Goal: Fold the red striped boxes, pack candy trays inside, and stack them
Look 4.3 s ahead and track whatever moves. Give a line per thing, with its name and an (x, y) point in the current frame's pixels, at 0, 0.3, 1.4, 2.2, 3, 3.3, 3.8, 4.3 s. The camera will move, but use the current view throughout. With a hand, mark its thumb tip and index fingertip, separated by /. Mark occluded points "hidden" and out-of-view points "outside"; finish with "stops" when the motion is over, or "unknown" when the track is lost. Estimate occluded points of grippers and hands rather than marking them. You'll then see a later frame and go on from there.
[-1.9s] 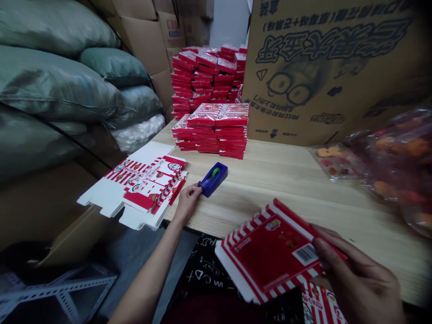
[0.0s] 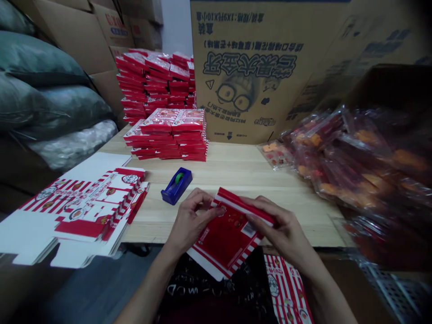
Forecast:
red striped box: (228, 234) (231, 221) (227, 209) (226, 204) (226, 222) (226, 225) (228, 223) (222, 228)
wrapped candy tray: hidden hidden (342, 167) (166, 233) (169, 247) (172, 242) (186, 228) (183, 221)
wrapped candy tray: hidden hidden (305, 178) (265, 179) stops
left hand: (222, 205)/(219, 205) (218, 211)/(224, 206) (219, 208)/(222, 198) (158, 239)/(152, 233) (161, 251)/(164, 249) (167, 246)/(165, 248) (185, 229)/(184, 228) (173, 210)/(174, 199)
right hand: (248, 212)/(239, 195) (258, 205)/(255, 196) (346, 177)/(343, 180) (240, 231)/(232, 188) (223, 245)/(212, 201) (224, 249)/(210, 205) (223, 245)/(211, 205) (214, 249)/(209, 206)

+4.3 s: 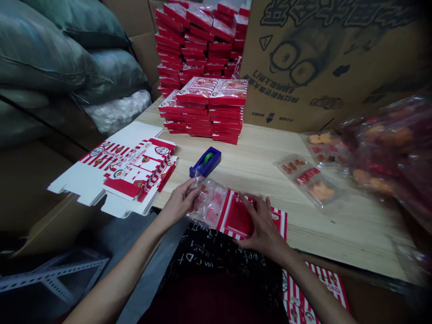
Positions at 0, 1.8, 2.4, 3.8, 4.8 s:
red striped box: (250, 219) (240, 261) (235, 264) (240, 266) (242, 264)
wrapped candy tray: (209, 202) (242, 249) (240, 246) hidden hidden
left hand: (201, 190)/(202, 179) (225, 236)/(233, 234) (219, 232)/(227, 233) (239, 242)/(242, 238) (245, 234)/(255, 231)
right hand: (236, 236)/(240, 193) (264, 257)/(261, 233) (258, 246)/(255, 234) (255, 247)/(256, 246) (253, 237)/(249, 230)

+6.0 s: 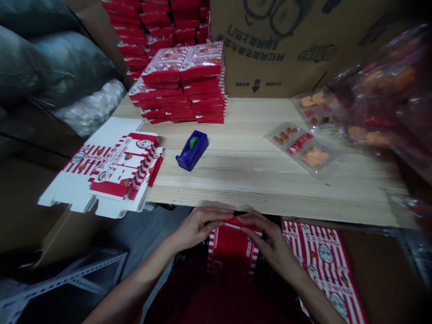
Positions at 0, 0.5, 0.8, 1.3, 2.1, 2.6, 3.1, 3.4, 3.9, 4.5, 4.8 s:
red striped box: (233, 247) (234, 241) (231, 242) (230, 241) (230, 237) (227, 245) (290, 79) (169, 28) (162, 55) stops
flat red striped box blank: (126, 166) (126, 166) (126, 166) (126, 166) (126, 166) (126, 166) (114, 165) (125, 168) (120, 170) (131, 157) (127, 163)
left hand: (224, 223)/(238, 219) (190, 162)/(183, 158) (185, 149)/(184, 153) (177, 165)/(176, 171) (227, 222)/(202, 197) (223, 228)/(221, 216) (132, 177)/(114, 158) (135, 184)/(128, 173) (120, 185)/(120, 175) (95, 183)/(98, 173) (134, 178)/(125, 172)
right hand: (245, 227)/(237, 222) (243, 222)/(241, 220) (240, 224)/(238, 222) (241, 224)/(237, 221) (238, 233)/(231, 223) (238, 238)/(224, 229) (315, 45)/outside (161, 14)/(144, 18) (160, 84)/(148, 67) (177, 189)/(169, 180) (148, 186)/(149, 162)

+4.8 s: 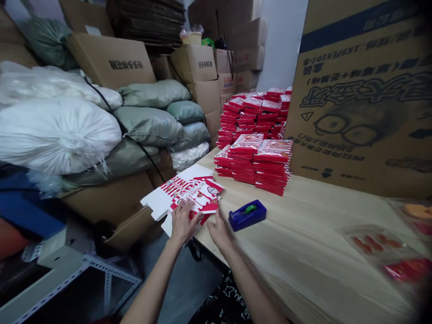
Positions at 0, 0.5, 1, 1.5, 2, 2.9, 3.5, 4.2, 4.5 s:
red striped box: hidden hidden (189, 187) (199, 185) (200, 181) (288, 316) (275, 313) outside outside
left hand: (198, 211)/(194, 203) (202, 210)/(193, 194) (197, 198)/(190, 183) (211, 191)/(204, 188) (209, 198)/(204, 176) outside (261, 273)/(260, 261) (288, 308)/(286, 310) (276, 281)/(273, 259)
right hand: (204, 222)/(211, 203) (215, 253)/(216, 245) (209, 246)/(210, 242) (216, 246)/(215, 244) (220, 257)/(218, 251) (317, 299)/(310, 288) (298, 320)/(291, 312) outside/(285, 304) outside/(302, 316)

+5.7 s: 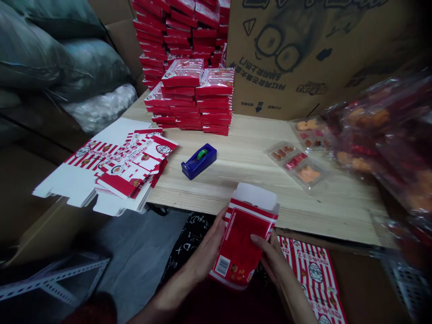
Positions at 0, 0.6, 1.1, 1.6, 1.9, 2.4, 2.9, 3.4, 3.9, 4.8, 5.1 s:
red striped box: (244, 238) (235, 244) (236, 240) (231, 227) (229, 227) (232, 232) (230, 233) (233, 237) (230, 240) (234, 246) (235, 241)
left hand: (228, 224)/(238, 212) (235, 227)/(228, 212) (223, 227)/(226, 212) (217, 220)/(222, 205) (213, 206)/(207, 188) (218, 200)/(214, 188) (212, 206)/(213, 195) (216, 201)/(216, 197) (217, 205)/(213, 195) (229, 216)/(237, 210) (231, 208)/(239, 204)
right hand: (250, 233)/(251, 217) (241, 238)/(240, 218) (245, 233)/(245, 214) (250, 229)/(251, 207) (248, 231)/(254, 205) (244, 214)/(262, 191) (252, 219)/(254, 202) (254, 210)/(249, 198) (251, 211)/(251, 214) (250, 221)/(243, 214) (249, 209)/(241, 201)

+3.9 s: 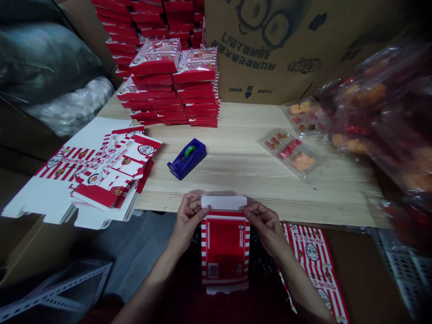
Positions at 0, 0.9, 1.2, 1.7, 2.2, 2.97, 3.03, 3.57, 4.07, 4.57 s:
red striped box: (225, 245) (229, 253) (230, 246) (226, 250) (223, 254) (226, 254) (224, 256) (227, 257) (263, 221) (243, 196)
left hand: (208, 208)/(203, 197) (221, 220)/(230, 212) (223, 210)/(232, 204) (217, 217)/(230, 213) (211, 218)/(224, 215) (185, 180)/(183, 168) (181, 170)/(174, 160) (179, 161)/(178, 165) (171, 176)/(172, 178) (246, 192)/(214, 159)
right hand: (245, 211)/(245, 213) (243, 224)/(236, 216) (242, 210)/(234, 202) (245, 225)/(232, 212) (238, 223)/(227, 213) (238, 226)/(233, 219) (239, 228)/(234, 221) (245, 233)/(238, 226) (297, 220)/(296, 206) (260, 216)/(251, 209)

